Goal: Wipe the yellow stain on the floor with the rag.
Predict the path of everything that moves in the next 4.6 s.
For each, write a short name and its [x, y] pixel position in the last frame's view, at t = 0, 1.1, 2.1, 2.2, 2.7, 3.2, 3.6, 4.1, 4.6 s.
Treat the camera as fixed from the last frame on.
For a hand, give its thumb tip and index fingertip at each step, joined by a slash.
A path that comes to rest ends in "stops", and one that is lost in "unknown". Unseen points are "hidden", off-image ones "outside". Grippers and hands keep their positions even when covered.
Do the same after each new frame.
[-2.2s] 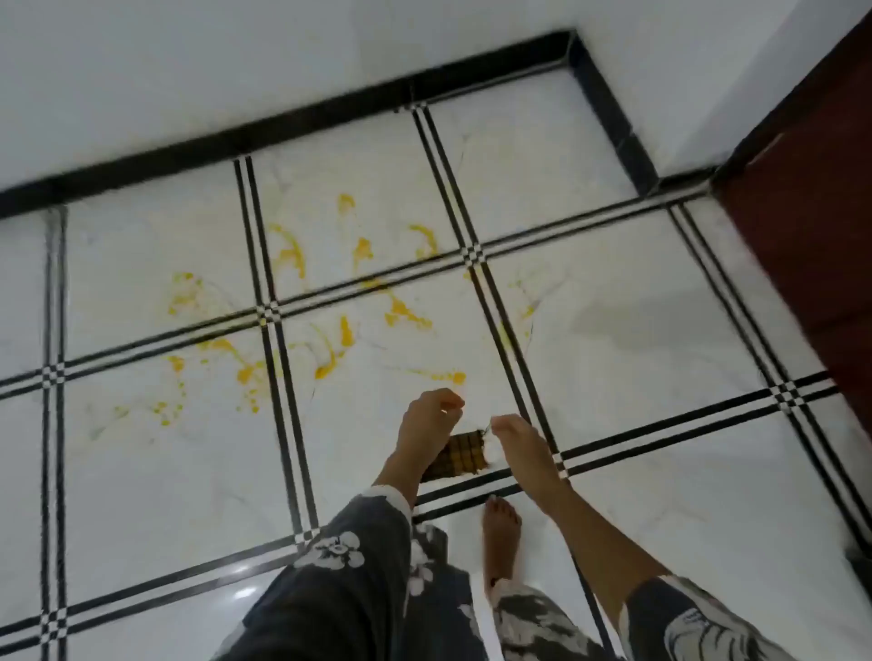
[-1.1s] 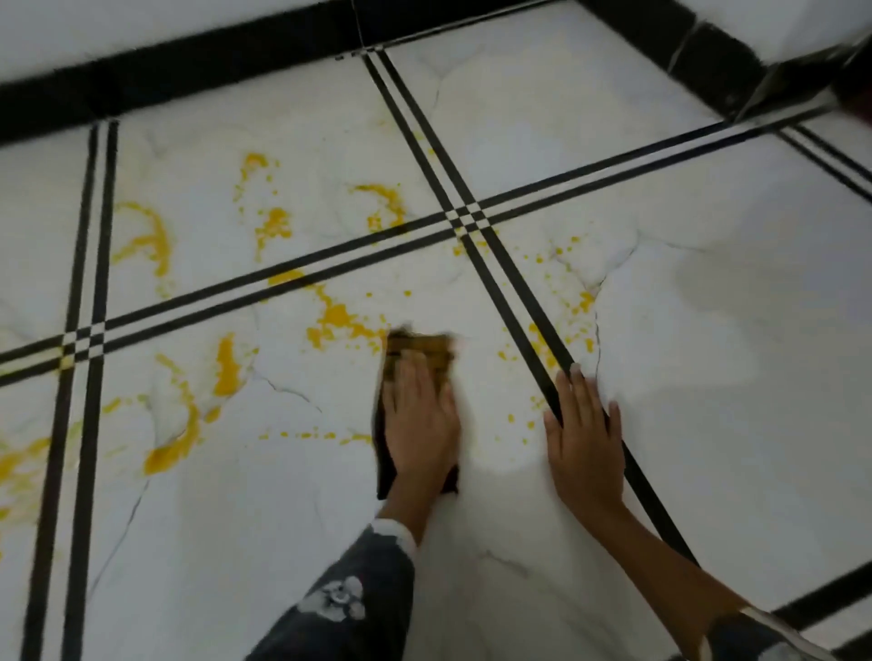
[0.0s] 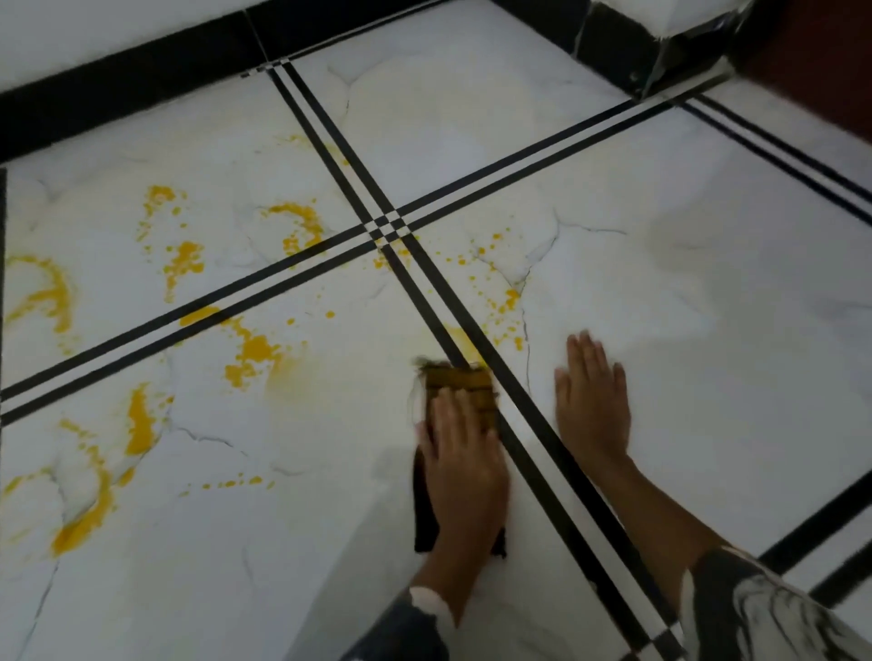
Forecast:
brown and black checked rag: [459, 459] [488, 259] [463, 238] [447, 270] [364, 312] [307, 345] [244, 359] [239, 411] [267, 492]
left hand: [490, 433]/[465, 402] [508, 244]/[498, 219] [483, 223]/[471, 198] [464, 250]/[441, 228] [378, 288]/[350, 269] [329, 321]/[312, 307] [260, 329]/[239, 321] [259, 379]/[240, 366] [296, 468]/[289, 437]
right hand: [565, 369]/[576, 340] [577, 284]/[585, 255] [578, 283]/[585, 255] [577, 283]/[585, 255] [525, 254]/[539, 246] [396, 287]/[411, 259] [395, 289]/[412, 258] [387, 301]/[401, 269] [337, 414]/[358, 380]

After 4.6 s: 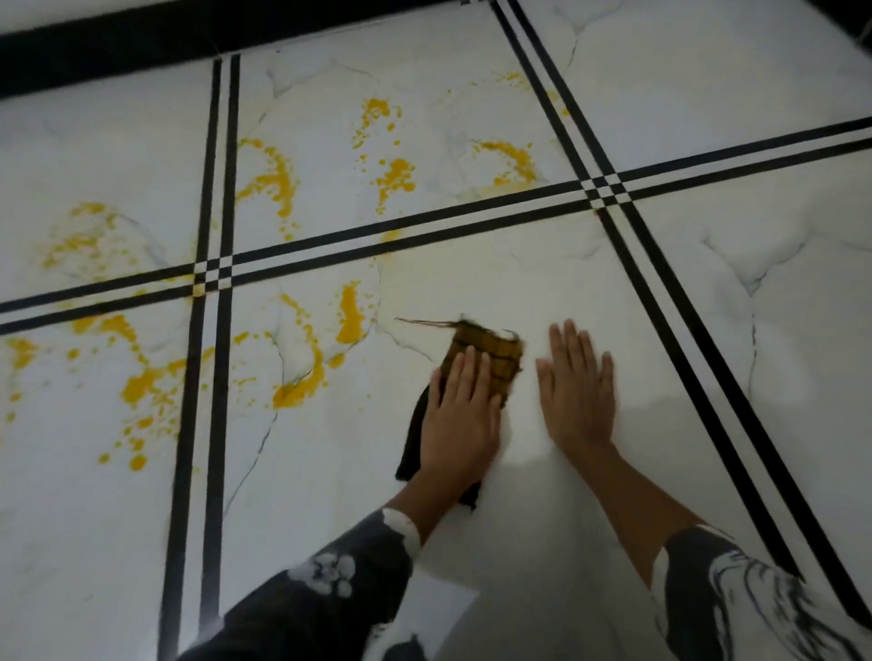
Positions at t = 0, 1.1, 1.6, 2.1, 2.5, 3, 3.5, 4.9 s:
brown and black checked rag: [461, 412] [373, 329] [377, 339] [356, 336] [383, 330] [476, 309] [448, 317] [505, 300]
left hand: [493, 398]/[479, 368] [401, 306]/[384, 275] [405, 323]/[399, 286] [383, 316]/[378, 283] [413, 308]/[405, 275] [450, 277]/[473, 271] [378, 275]/[361, 249] [373, 260]/[349, 236]
right hand: [544, 360]/[556, 334] [447, 319]/[457, 289] [445, 306]/[458, 297] [472, 310]/[485, 293] [477, 316]/[487, 299] [545, 319]/[565, 295] [427, 288]/[450, 261] [467, 275]/[499, 254]

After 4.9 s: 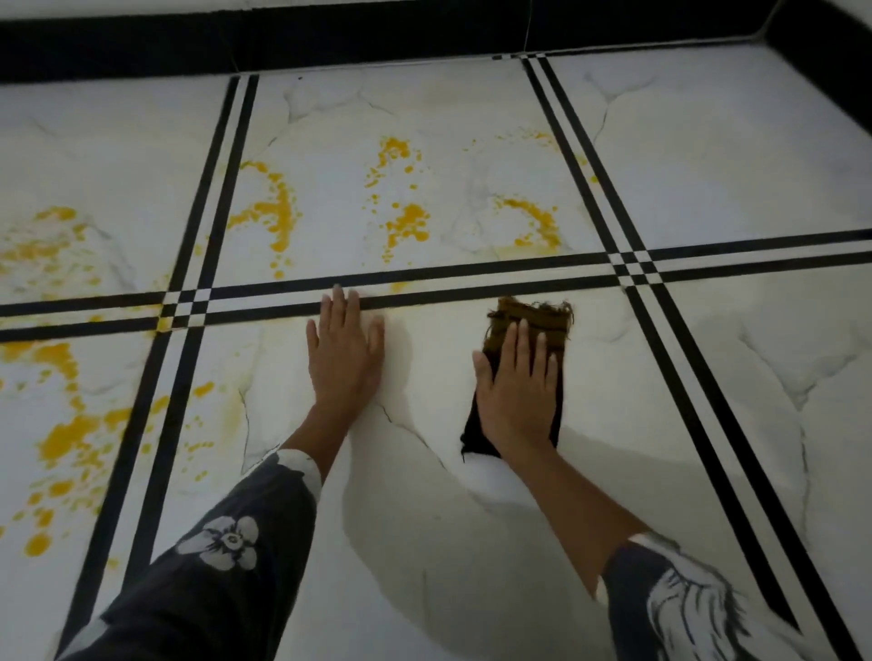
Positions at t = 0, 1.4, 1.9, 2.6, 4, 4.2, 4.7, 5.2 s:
brown and black checked rag: [519, 380] [453, 310] [453, 309] [445, 276] [569, 272] [562, 253] [551, 234] [523, 272]
left hand: [372, 316]/[349, 285] [360, 291]/[336, 270] [361, 289]/[337, 267] [368, 270]/[348, 245] [481, 234]/[471, 209] [482, 233]/[470, 212] [481, 231]/[466, 220] [551, 224]/[526, 211]
right hand: [479, 348]/[515, 325] [423, 289]/[421, 274] [420, 288]/[418, 272] [411, 249]/[414, 239] [551, 238]/[563, 221] [541, 218]/[560, 207] [532, 199]/[532, 188] [612, 191]/[622, 175]

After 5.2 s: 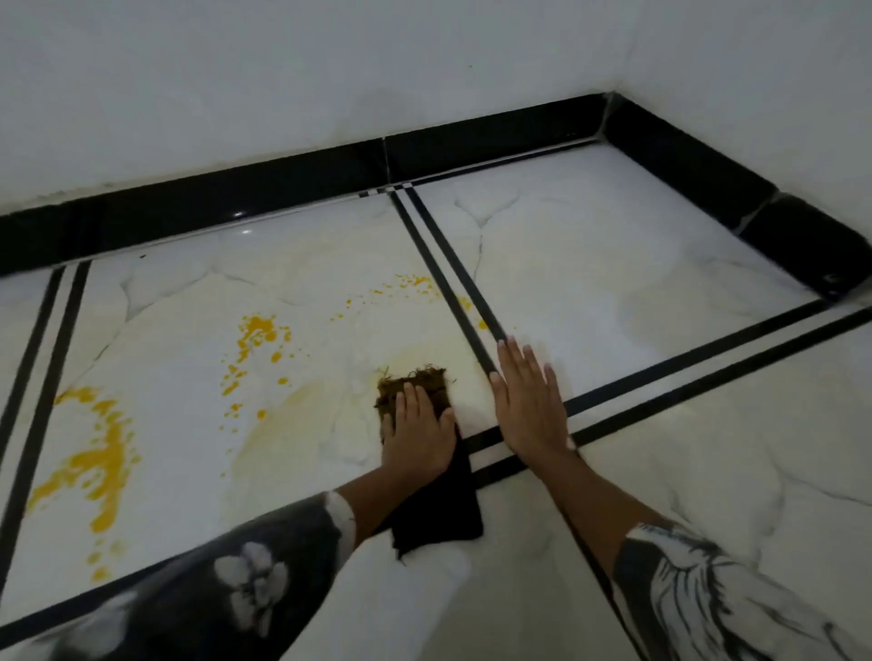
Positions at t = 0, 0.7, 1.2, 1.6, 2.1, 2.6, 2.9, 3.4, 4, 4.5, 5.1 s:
brown and black checked rag: [426, 461] [456, 321] [414, 305] [409, 297] [330, 333] [279, 362] [286, 355] [265, 355] [292, 390] [395, 411] [457, 358]
left hand: [444, 402]/[416, 381] [497, 300]/[490, 277] [441, 274]/[423, 255] [436, 270]/[421, 249] [355, 300]/[339, 280] [301, 324]/[275, 308] [311, 318]/[293, 297] [287, 320]/[266, 297] [302, 349]/[264, 338] [418, 365]/[381, 350] [497, 335]/[486, 306]
right hand: [496, 370]/[504, 336] [538, 310]/[539, 287] [538, 309]/[539, 286] [538, 309]/[539, 286] [408, 318]/[415, 300] [407, 323]/[413, 297] [410, 324]/[415, 295] [411, 324]/[416, 297] [413, 325]/[417, 295] [523, 335]/[517, 308] [548, 334]/[549, 306]

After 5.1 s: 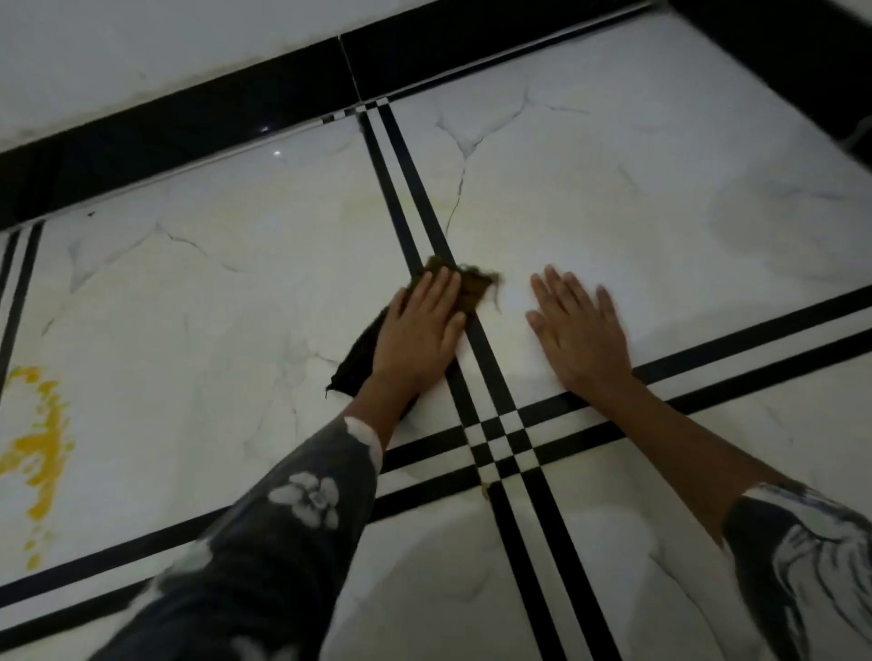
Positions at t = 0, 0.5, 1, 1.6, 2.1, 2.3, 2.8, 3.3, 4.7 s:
brown and black checked rag: [411, 339] [414, 333] [336, 567] outside outside outside [157, 659] [192, 563] [104, 569]
left hand: [461, 311]/[453, 271] [465, 302]/[452, 265] [387, 537]/[377, 482] outside [46, 650]/[7, 616] outside/[10, 640] [184, 598]/[189, 528] [105, 548]/[187, 507] outside
right hand: [524, 312]/[536, 270] [523, 324]/[531, 275] [420, 368]/[444, 331] [98, 625]/[150, 532] [76, 642]/[145, 532] [142, 558]/[197, 470] [220, 501]/[230, 445] [233, 479]/[286, 404] [34, 615]/[42, 566]

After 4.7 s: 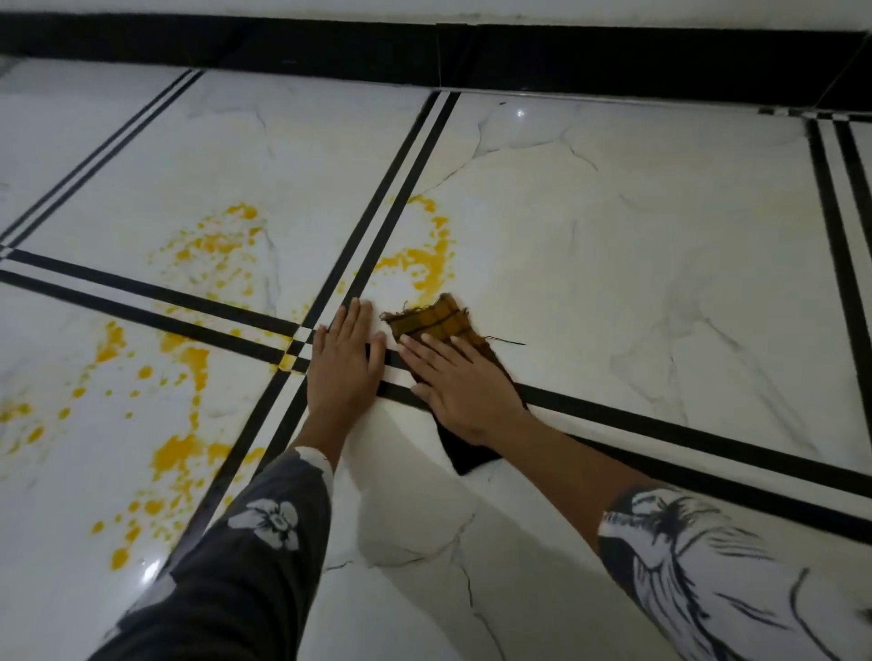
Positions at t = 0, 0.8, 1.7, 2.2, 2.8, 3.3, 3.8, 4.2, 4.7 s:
brown and black checked rag: [456, 383] [492, 347] [462, 263] [433, 262] [455, 229] [458, 255] [422, 218] [410, 226] [409, 265]
left hand: [379, 332]/[363, 295] [369, 313]/[351, 286] [368, 260]/[352, 238] [367, 259]/[351, 239] [367, 259]/[350, 235] [342, 238]/[324, 216] [344, 235]/[319, 211] [337, 237]/[322, 213] [334, 240]/[323, 217]
right hand: [415, 383]/[407, 351] [447, 327]/[452, 288] [424, 253]/[430, 236] [395, 254]/[400, 236] [422, 217]/[431, 191] [422, 243]/[437, 229] [387, 202]/[396, 180] [372, 212]/[381, 197] [371, 252]/[381, 238]

